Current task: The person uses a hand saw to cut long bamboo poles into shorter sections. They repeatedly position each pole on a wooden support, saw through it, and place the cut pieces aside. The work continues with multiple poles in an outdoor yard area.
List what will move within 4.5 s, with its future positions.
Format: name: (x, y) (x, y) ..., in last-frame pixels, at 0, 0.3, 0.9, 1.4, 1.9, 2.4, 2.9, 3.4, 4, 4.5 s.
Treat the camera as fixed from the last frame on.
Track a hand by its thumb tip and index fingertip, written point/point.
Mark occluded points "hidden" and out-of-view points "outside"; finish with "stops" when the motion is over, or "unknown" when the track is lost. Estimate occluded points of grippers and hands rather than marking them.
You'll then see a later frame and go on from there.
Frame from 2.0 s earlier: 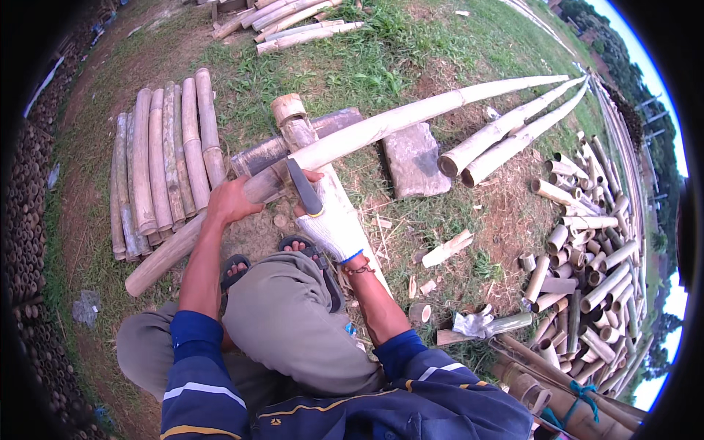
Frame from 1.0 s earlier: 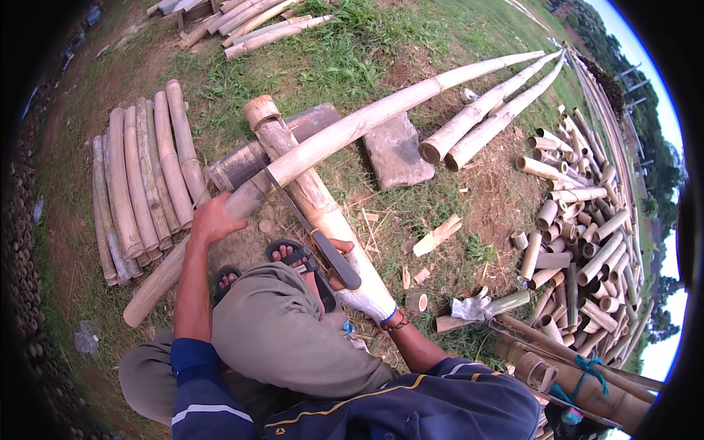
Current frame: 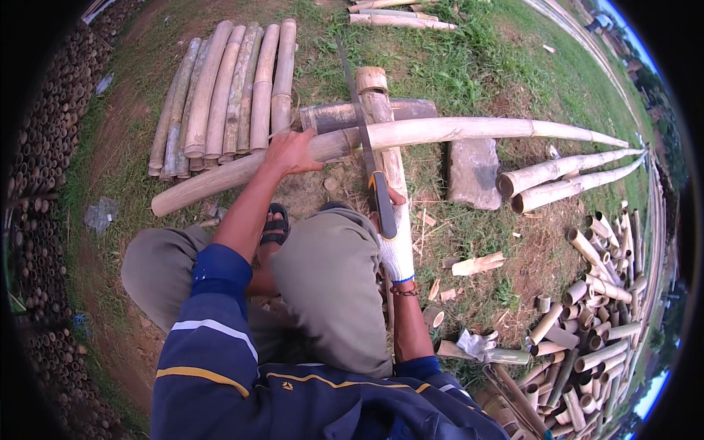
hand saw with black and yellow handle: (366, 148) (371, 150) (372, 129) (371, 148) (389, 219) (387, 229) (372, 168) (367, 126) (366, 126) (382, 219)
right hand: (373, 213)/(386, 184) (383, 222)/(394, 191) (382, 196)/(391, 175) (388, 224)/(399, 199) (399, 298)/(411, 276) (394, 304)/(404, 279) (382, 247)/(393, 220) (378, 187)/(387, 160) (378, 189)/(386, 165) (392, 295)/(402, 268)

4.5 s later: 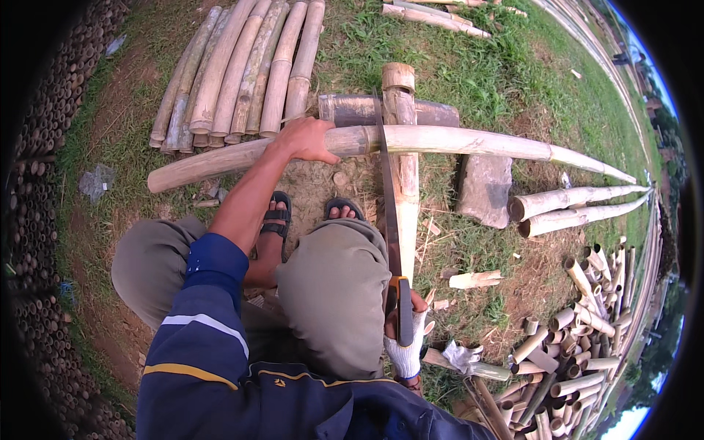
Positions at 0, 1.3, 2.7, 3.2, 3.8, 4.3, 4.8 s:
hand saw with black and yellow handle: (393, 225) (395, 219) (390, 138) (388, 214) (386, 228) (385, 245) (386, 184)
right hand: (392, 303)/(407, 279) (398, 293)/(412, 267) (389, 208)/(404, 184) (388, 272)/(402, 245) (385, 293)/(400, 265) (378, 323)/(397, 294) (377, 240)/(397, 211)

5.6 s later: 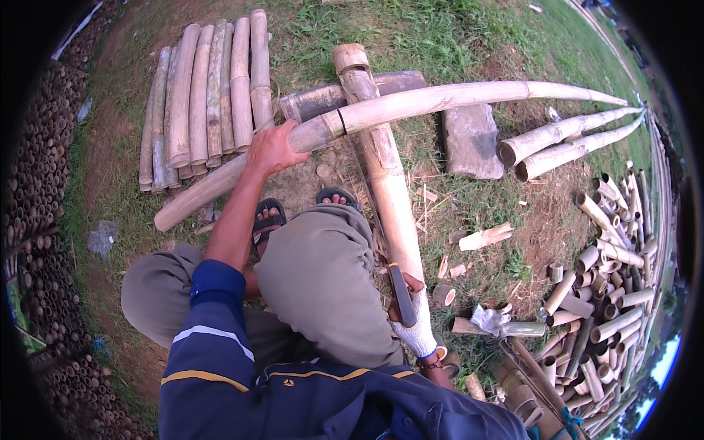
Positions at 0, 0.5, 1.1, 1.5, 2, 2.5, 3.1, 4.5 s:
hand saw with black and yellow handle: (378, 225) (354, 159) (344, 139) (351, 171) (346, 156) (337, 155) (347, 163) (454, 196)
short bamboo section: (242, 168) (242, 167) (236, 157) (223, 150) (242, 160) (252, 162) (243, 111) (240, 82)
left hand: (306, 154)/(295, 127) (307, 153)/(299, 124) (289, 134)/(274, 109) (264, 118)/(244, 96) (185, 165)/(179, 136) (239, 236)/(226, 221) (242, 176)/(237, 168) (292, 154)/(290, 139)
right hand: (385, 298)/(397, 262) (362, 219)/(373, 188) (354, 194)/(361, 164) (361, 249)/(371, 215) (353, 249)/(370, 217) (351, 253)/(362, 220) (352, 251)/(362, 220) (437, 272)/(455, 260)

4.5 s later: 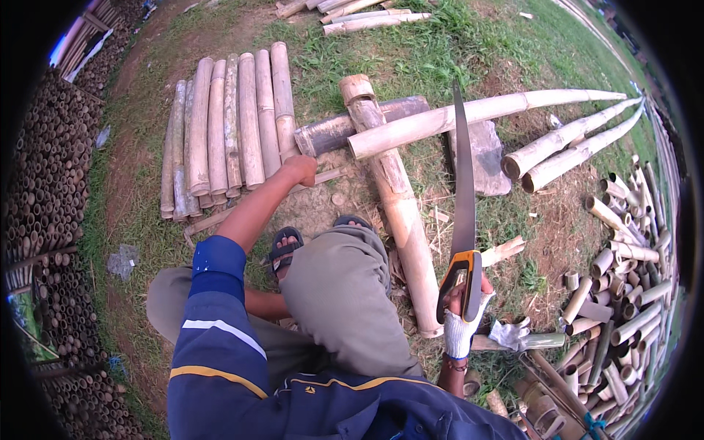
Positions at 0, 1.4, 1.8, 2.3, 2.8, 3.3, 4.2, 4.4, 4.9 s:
hand saw with black and yellow handle: (464, 214) (462, 234) stops
long bamboo pole: (481, 110) (481, 110) (502, 102) (503, 108) (487, 112) (492, 108) stops
thin bamboo measuring stick: (269, 196) (463, 167) (454, 122) (458, 106) (437, 116) (444, 113) (418, 106) (407, 109) (441, 82)
left hand: (309, 185)/(307, 171) (369, 206)/(372, 170) (374, 171)/(373, 142) (395, 142)/(393, 114) (369, 150)/(368, 125) (379, 141)/(375, 121) (360, 108)/(360, 94) (358, 129)/(343, 118) (378, 108)/(375, 85)
right hand: (452, 289)/(469, 276) (412, 175)/(405, 167) (415, 188)/(432, 179) (403, 208)/(416, 200) stops

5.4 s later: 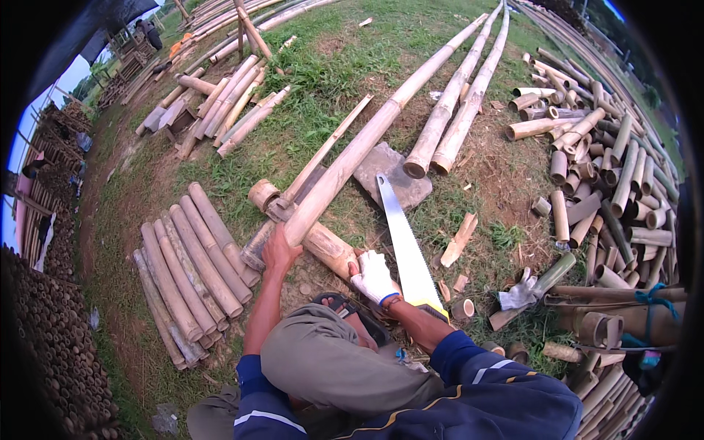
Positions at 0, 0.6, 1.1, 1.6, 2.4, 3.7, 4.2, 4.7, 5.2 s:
hand saw with black and yellow handle: (408, 253) (408, 262) (407, 258) (334, 269) (306, 257) (282, 247) (280, 243) (329, 280) (347, 294)
long bamboo pole: (372, 132) (353, 154) (353, 151) (352, 151) (353, 151) (349, 155) stops
left hand: (303, 248)/(283, 225) (284, 280)/(264, 252) (291, 266)/(269, 246) (287, 267)/(270, 249) (286, 270)/(269, 251) (285, 272)/(272, 254) (284, 271)/(273, 257) (286, 276)/(277, 263) (287, 273)/(279, 260)
right hand: (353, 267)/(360, 252) (426, 332)/(431, 317) (426, 323)/(429, 296) (397, 327)/(391, 302) (359, 299)/(354, 274) (336, 289)/(325, 263) (335, 284)/(326, 260) (384, 328)/(373, 298) (402, 342)/(389, 311)

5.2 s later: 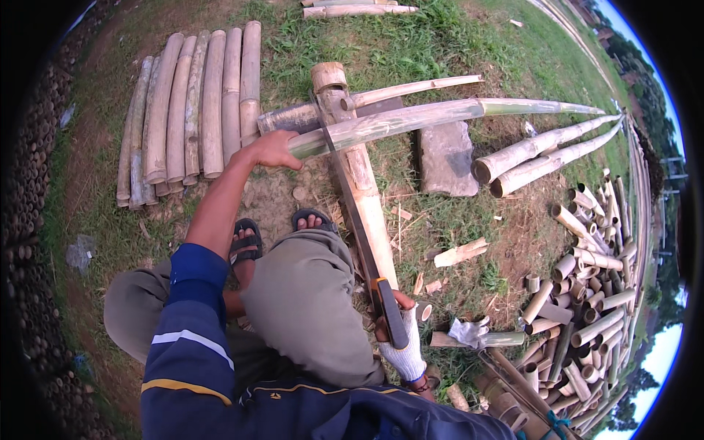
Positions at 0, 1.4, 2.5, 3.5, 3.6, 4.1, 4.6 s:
hand saw with black and yellow handle: (361, 236) (353, 234) (352, 241) (334, 143) (332, 142) (346, 156) (358, 218)
long bamboo pole: (440, 113) (466, 110) (452, 108) (445, 115) (445, 111) (451, 114) (441, 111)
left hand: (299, 167)/(297, 147) (292, 165)/(288, 140) (289, 162)/(286, 135) (301, 164)/(293, 141) stops
right hand: (375, 315)/(386, 281) (354, 304)/(369, 265) (362, 313)/(375, 278) (349, 210)/(359, 177) (352, 218)/(361, 186) (358, 234)/(367, 207) (376, 299)/(386, 272)

